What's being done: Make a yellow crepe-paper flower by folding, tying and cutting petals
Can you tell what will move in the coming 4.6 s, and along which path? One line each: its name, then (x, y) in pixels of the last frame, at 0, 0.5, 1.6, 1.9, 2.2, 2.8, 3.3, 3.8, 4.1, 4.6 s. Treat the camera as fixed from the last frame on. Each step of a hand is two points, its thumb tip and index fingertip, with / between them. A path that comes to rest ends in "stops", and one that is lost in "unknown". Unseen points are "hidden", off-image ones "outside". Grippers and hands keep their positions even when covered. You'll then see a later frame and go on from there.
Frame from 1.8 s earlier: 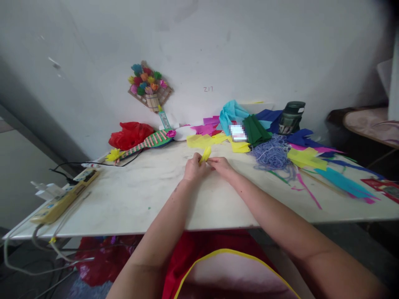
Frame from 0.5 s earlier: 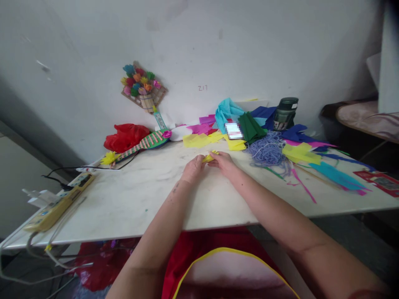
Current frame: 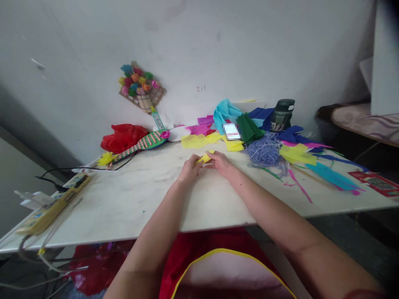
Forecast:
folded yellow crepe paper: (205, 158) (205, 158) (204, 160) (204, 163) (204, 163) (203, 161) (206, 159) (211, 155) (213, 153) (215, 156)
left hand: (203, 162)/(202, 162) (205, 161)/(201, 162) (202, 159)/(200, 164) (203, 162)/(199, 167) (202, 162)/(200, 167) (202, 160)/(199, 166) (204, 160)/(202, 166) (212, 154)/(207, 162) (212, 154)/(210, 161) (215, 158)/(213, 164)
right hand: (206, 153)/(207, 154) (206, 155)/(207, 154) (205, 154)/(206, 157) (206, 154)/(211, 161) (207, 152)/(210, 161) (203, 157)/(208, 163) (206, 155)/(210, 160) (211, 150)/(214, 156) (221, 141)/(223, 147) (255, 158)/(249, 157)

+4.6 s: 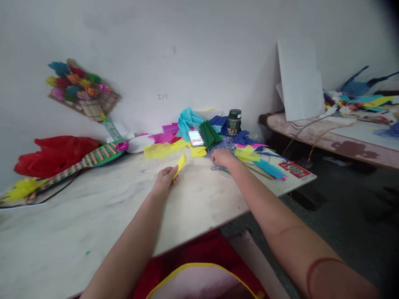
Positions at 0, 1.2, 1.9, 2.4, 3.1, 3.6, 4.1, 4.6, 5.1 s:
folded yellow crepe paper: (180, 166) (181, 166) (182, 167) (164, 161) (139, 163) (132, 166) (151, 161) (174, 163) (172, 159)
tangle of lavender yarn: (224, 151) (224, 154) (223, 152) (224, 153) (220, 155) (220, 155) (220, 155) (222, 157) (212, 159)
left hand: (179, 168)/(178, 174) (180, 168)/(178, 174) (180, 169)/(179, 176) (164, 163)/(167, 168) (137, 161)/(144, 167) (132, 167)/(138, 173) (150, 163)/(153, 170) (173, 164)/(171, 172) (172, 159)/(175, 163)
right hand: (217, 162)/(212, 162) (249, 143)/(249, 143) (218, 168)/(215, 168) (197, 142)/(196, 142) (166, 152)/(167, 151) unknown

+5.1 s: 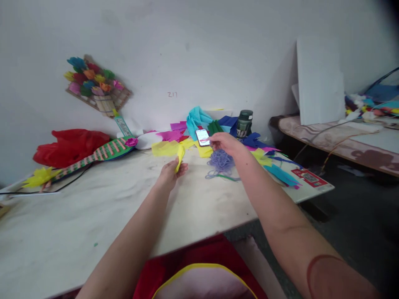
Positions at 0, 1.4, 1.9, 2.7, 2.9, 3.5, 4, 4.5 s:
folded yellow crepe paper: (180, 157) (176, 163) (160, 158) (178, 155) (177, 156) (176, 160) (163, 161) (131, 161)
strand of lavender yarn: hidden (190, 170) (193, 172) (190, 172) (190, 172) (187, 164) (172, 162) (171, 163)
left hand: (180, 157)/(182, 162) (177, 161)/(184, 161) (161, 159)/(163, 165) (179, 157)/(181, 161) (177, 157)/(180, 162) (176, 157)/(183, 154) (162, 161)/(164, 167) (132, 162)/(137, 167)
right hand: (209, 139)/(211, 142) (181, 149)/(181, 153) (199, 139)/(197, 142) (231, 164)/(228, 160) (235, 161)/(233, 162) (187, 156)/(188, 155) (183, 158)/(182, 158) (203, 142)/(200, 141)

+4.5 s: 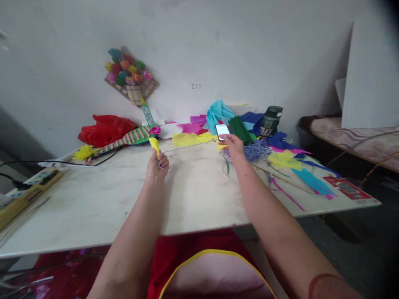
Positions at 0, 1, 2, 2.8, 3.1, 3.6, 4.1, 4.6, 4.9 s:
folded yellow crepe paper: (155, 147) (188, 155) (171, 150) (181, 149) (171, 150) (174, 147) (186, 151) (188, 156) (182, 157)
strand of lavender yarn: (190, 153) (192, 165) (185, 167) (179, 170) (190, 166) (191, 162) (193, 161) (197, 156) (200, 154)
left hand: (156, 148)/(160, 153) (189, 153)/(191, 160) (172, 149)/(173, 155) (183, 152)/(179, 159) (172, 149)/(172, 155) (173, 146)/(174, 152) (186, 151)/(187, 155) (189, 156)/(192, 158) (182, 154)/(186, 158)
right hand: (224, 136)/(221, 135) (194, 159)/(192, 158) (195, 159)/(195, 160) (181, 177)/(181, 178) (200, 152)/(198, 152) (215, 148)/(214, 143) (195, 159)/(199, 164) (207, 146)/(208, 151) (217, 146)/(218, 147)

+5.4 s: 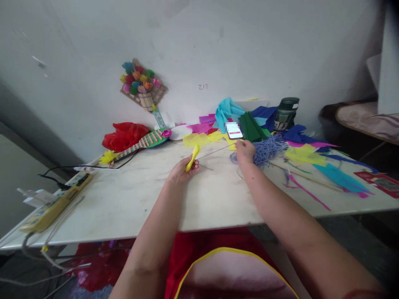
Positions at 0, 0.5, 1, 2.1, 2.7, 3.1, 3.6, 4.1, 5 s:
folded yellow crepe paper: (193, 158) (197, 159) (197, 159) (198, 158) (197, 157) (198, 158) (199, 159) (200, 159) (204, 173)
strand of lavender yarn: (213, 152) (211, 166) (202, 165) (205, 162) (204, 162) (204, 160) (206, 161) (205, 163) (206, 167)
left hand: (193, 156)/(196, 158) (197, 159)/(199, 160) (197, 158)/(201, 162) (198, 158)/(200, 162) (197, 156)/(200, 160) (199, 157)/(198, 163) (200, 158)/(199, 164) (202, 159)/(199, 165) (207, 171)/(203, 175)

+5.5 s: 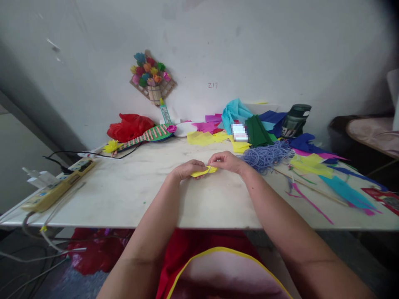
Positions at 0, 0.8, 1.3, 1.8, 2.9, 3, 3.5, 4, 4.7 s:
folded yellow crepe paper: (204, 172) (207, 174) (207, 171) (210, 175) (207, 156) (206, 155) (208, 154) (209, 155) (206, 160)
strand of lavender yarn: (208, 168) (210, 169) (210, 169) (210, 173) (210, 157) (209, 156) (209, 153) (210, 155) (209, 159)
left hand: (208, 170)/(205, 174) (211, 172)/(207, 177) (208, 167)/(208, 172) (210, 176)/(207, 178) (205, 157)/(205, 159) (205, 156)/(205, 158) (205, 156)/(207, 159) (207, 160)/(206, 162) (204, 155)/(199, 161)
right hand: (211, 165)/(210, 166) (209, 166)/(210, 168) (209, 164)/(210, 166) (209, 169)/(210, 169) (210, 158)/(210, 159) (211, 157)/(210, 159) (211, 153)/(214, 159) (211, 154)/(213, 158) (209, 158)/(212, 161)

